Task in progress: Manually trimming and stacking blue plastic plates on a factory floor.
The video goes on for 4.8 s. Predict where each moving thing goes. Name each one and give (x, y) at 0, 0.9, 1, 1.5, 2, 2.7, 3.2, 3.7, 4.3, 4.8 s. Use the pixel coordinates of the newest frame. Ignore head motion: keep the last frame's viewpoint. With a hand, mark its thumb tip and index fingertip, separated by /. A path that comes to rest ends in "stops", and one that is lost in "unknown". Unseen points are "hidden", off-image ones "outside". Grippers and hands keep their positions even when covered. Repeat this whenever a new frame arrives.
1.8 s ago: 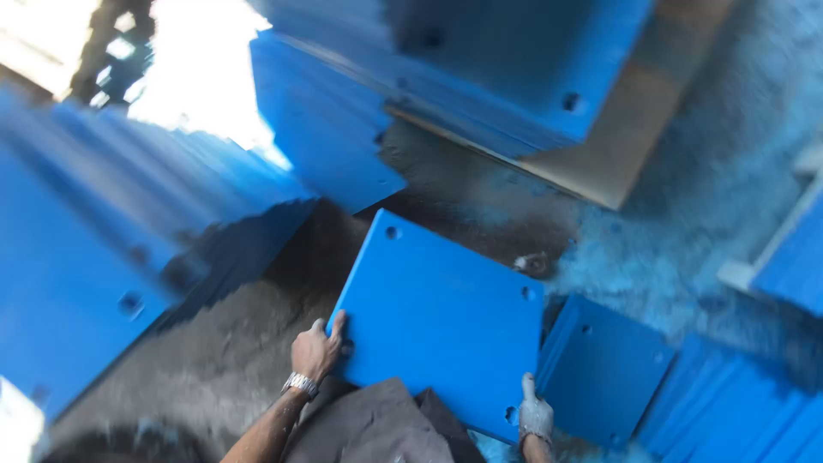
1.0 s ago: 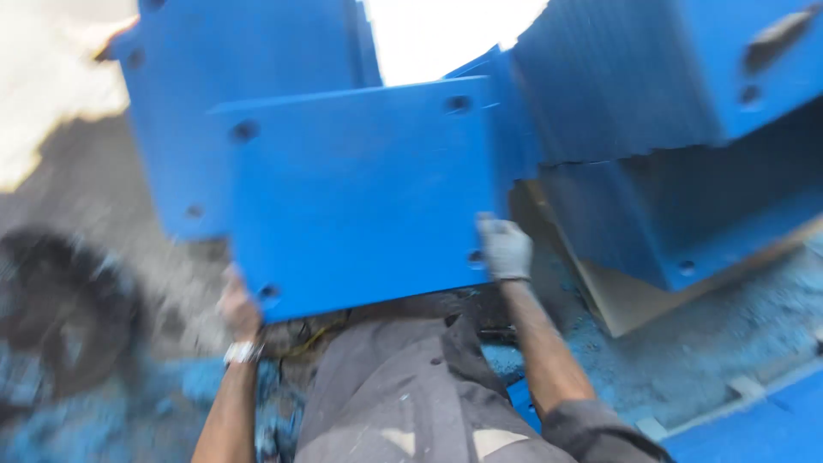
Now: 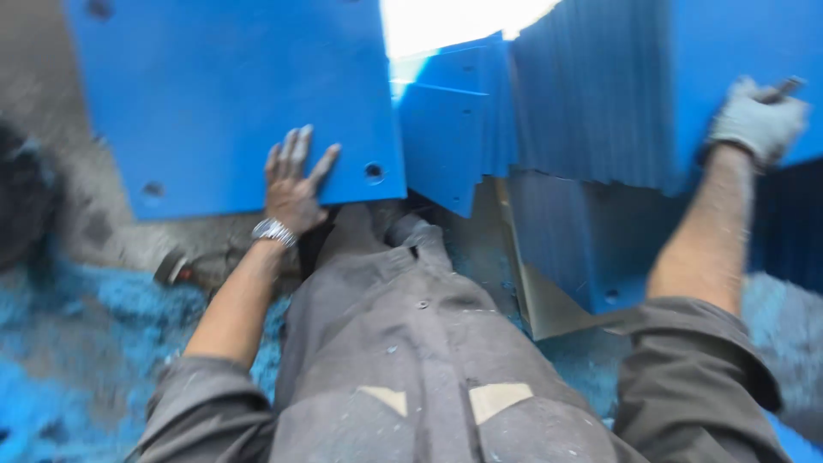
blue plastic plate with four corner holes: (244, 90) (227, 71) (223, 67) (213, 60) (216, 65) (226, 73) (219, 94) (236, 127) (237, 140) (236, 137)
small hand deburring tool: (778, 91) outside outside outside outside (348, 2) (352, 146) (364, 150) (343, 154) (322, 159)
left hand: (322, 217)/(336, 148) outside outside outside outside outside (305, 193)/(294, 116) (309, 204)/(307, 129) (312, 200)/(305, 131) (311, 204)/(299, 133)
right hand: (761, 82)/(768, 92) outside outside outside outside (355, 18)/(378, 12) (363, 153)/(382, 151) (374, 158)/(393, 153) (355, 152)/(375, 147) (318, 171)/(352, 165)

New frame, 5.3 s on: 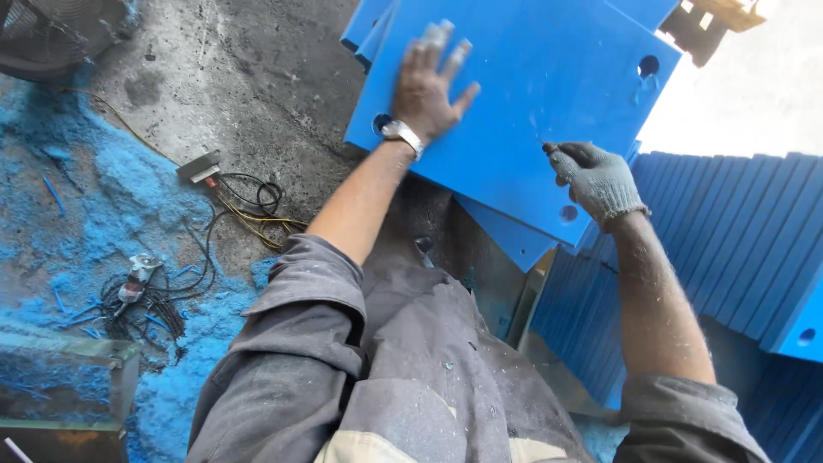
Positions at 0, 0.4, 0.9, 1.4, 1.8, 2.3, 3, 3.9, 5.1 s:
blue plastic plate with four corner holes: (514, 96) (506, 71) (503, 48) (497, 56) (502, 64) (475, 58) (484, 95) (491, 101) (529, 147)
small hand deburring tool: (552, 150) outside outside outside outside (394, 105) (400, 116) (392, 116) (592, 275)
left hand: (479, 87)/(466, 40) (454, 17)/outside (456, 8)/outside (454, 8)/outside (452, 12)/outside (367, 130)/(344, 100) (386, 157)/(345, 109) (386, 151)/(342, 109) (388, 135)/(363, 135)
right hand: (551, 152)/(552, 145) outside outside outside outside (393, 106)/(415, 103) (400, 118)/(422, 118) (396, 125)/(423, 126) (568, 269)/(572, 267)

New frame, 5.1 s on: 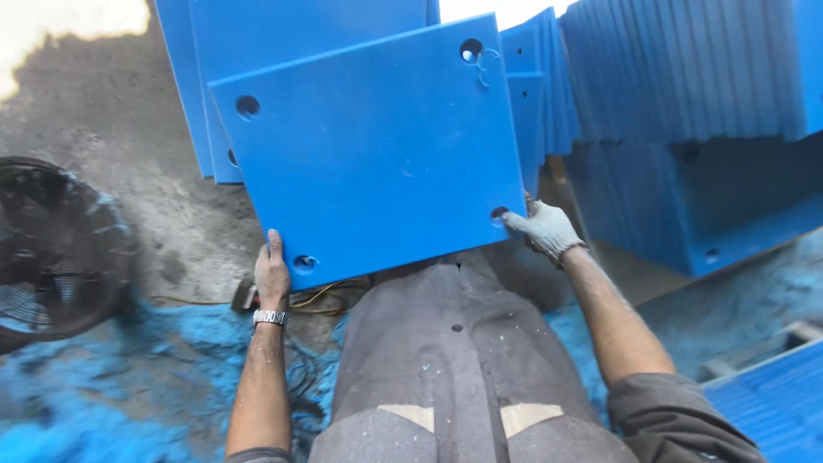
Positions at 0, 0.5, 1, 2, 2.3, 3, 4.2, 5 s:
blue plastic plate with four corner holes: (375, 152) (468, 198) (665, 242) (752, 205) (776, 195) (789, 168) stops
blue plastic plate with four corner holes: (302, 28) (302, 28) (302, 28) (302, 28) (302, 28) (302, 28) (361, 109) (360, 102)
small hand deburring tool: (529, 202) (569, 261) (708, 323) (699, 295) (746, 268) (680, 280) (380, 140) (364, 155)
left hand: (267, 230)/(265, 233) (327, 206)/(340, 222) (544, 210)/(538, 225) (645, 227)/(618, 234) (677, 219)/(648, 227) (594, 210)/(587, 217) (281, 130)/(281, 145) (287, 129)/(287, 140)
right hand: (497, 217)/(512, 204) (549, 284)/(559, 277) (687, 327)/(690, 332) (697, 279)/(691, 291) (734, 259)/(735, 273) (675, 273)/(666, 280) (385, 142)/(393, 129) (363, 138)/(381, 136)

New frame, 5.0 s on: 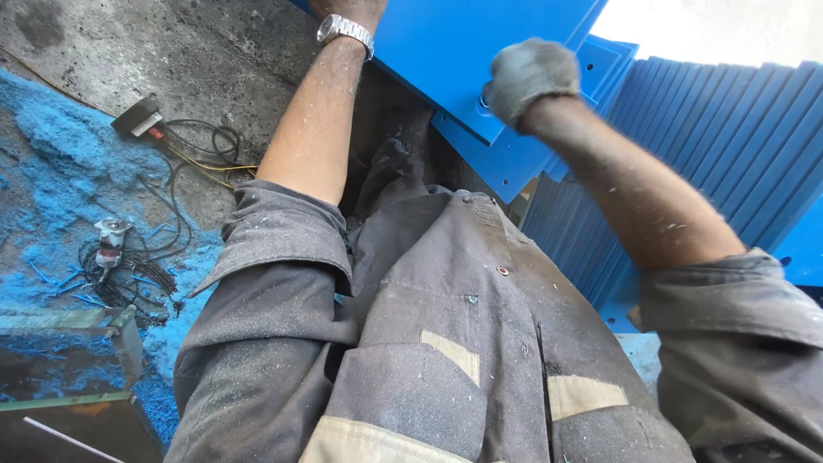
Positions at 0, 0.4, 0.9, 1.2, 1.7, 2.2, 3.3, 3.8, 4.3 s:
blue plastic plate with four corner holes: (463, 26) (451, 23) (443, 16) (417, 9) outside outside outside outside outside
small hand deburring tool: (494, 110) (485, 114) (550, 133) (596, 105) (577, 28) (579, 12) (603, 39) (601, 34) (585, 4)
left hand: outside/(360, 4) outside/(361, 3) (494, 155)/(485, 130) (395, 186)/(387, 162) (425, 148)/(417, 83) (444, 106)/(490, 46) (451, 111)/(497, 49) (538, 91)/(565, 55) (538, 87)/(561, 61)
right hand: (492, 87)/(509, 97) (487, 134)/(494, 131) (558, 143)/(555, 142) (598, 119)/(606, 118) (589, 29)/(606, 22) (591, 14)/(603, 4) (595, 49)/(620, 54) (612, 34)/(625, 39) outside

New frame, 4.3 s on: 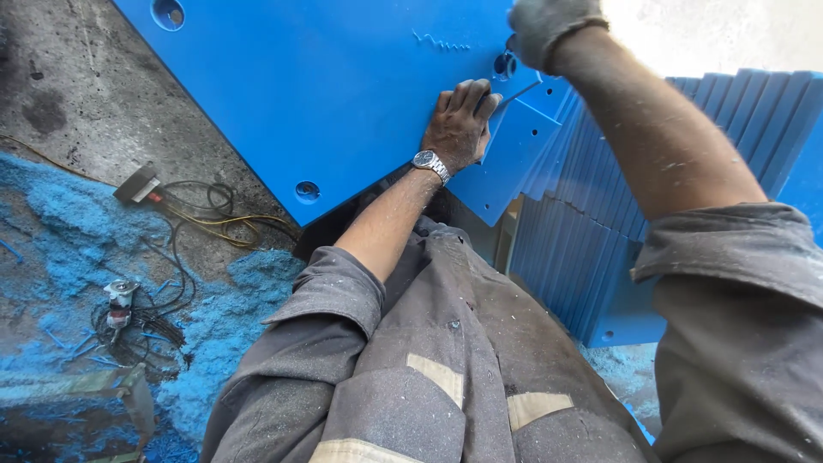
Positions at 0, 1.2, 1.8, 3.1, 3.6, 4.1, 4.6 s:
blue plastic plate with four corner holes: (328, 58) (370, 93) (381, 71) (375, 63) (377, 63) (386, 83) (373, 81)
small hand deburring tool: (512, 44) (552, 140) (551, 77) (570, 100) (580, 164) (560, 97) (525, 85)
left hand: (481, 121)/(495, 98) (444, 220)/(453, 210) (484, 186)/(483, 135) (481, 160)/(519, 113) (495, 145)/(519, 115) (353, 236)/(376, 229) (456, 194)/(470, 139)
right hand: (521, 32)/(535, 34) (554, 147)/(560, 153) (554, 79)/(568, 76) (569, 103)/(578, 109) (585, 173)/(582, 173) (563, 110)/(572, 100) (541, 79)/(555, 81)

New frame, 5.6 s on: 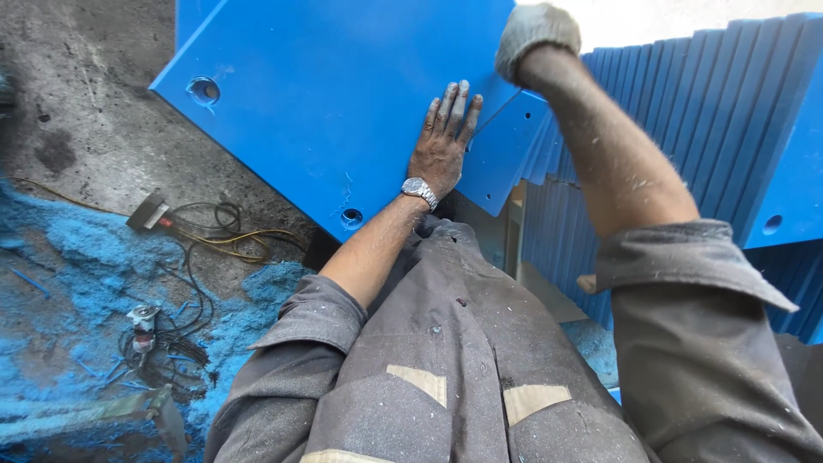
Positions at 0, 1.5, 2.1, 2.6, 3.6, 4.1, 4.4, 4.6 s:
blue plastic plate with four corner holes: (354, 77) (362, 81) (355, 99) (386, 168) (588, 382) (632, 413) (649, 412) (646, 394)
small hand deburring tool: hidden (563, 18) (530, 82) (530, 219) (528, 419) outside outside (664, 459)
left hand: (451, 136)/(480, 97) (250, 124)/(190, 133) (217, 149)/(222, 146) (243, 183)/(252, 181) (664, 398)/(635, 382) (708, 407)/(684, 390) (683, 378)/(657, 371) (647, 352)/(625, 349)
right hand: (510, 47)/(528, 41) (544, 28)/(559, 21) (510, 89)/(521, 98) (523, 225)/(514, 229) (535, 424)/(521, 404) (571, 450)/(566, 437) outside (660, 449)/(646, 455)

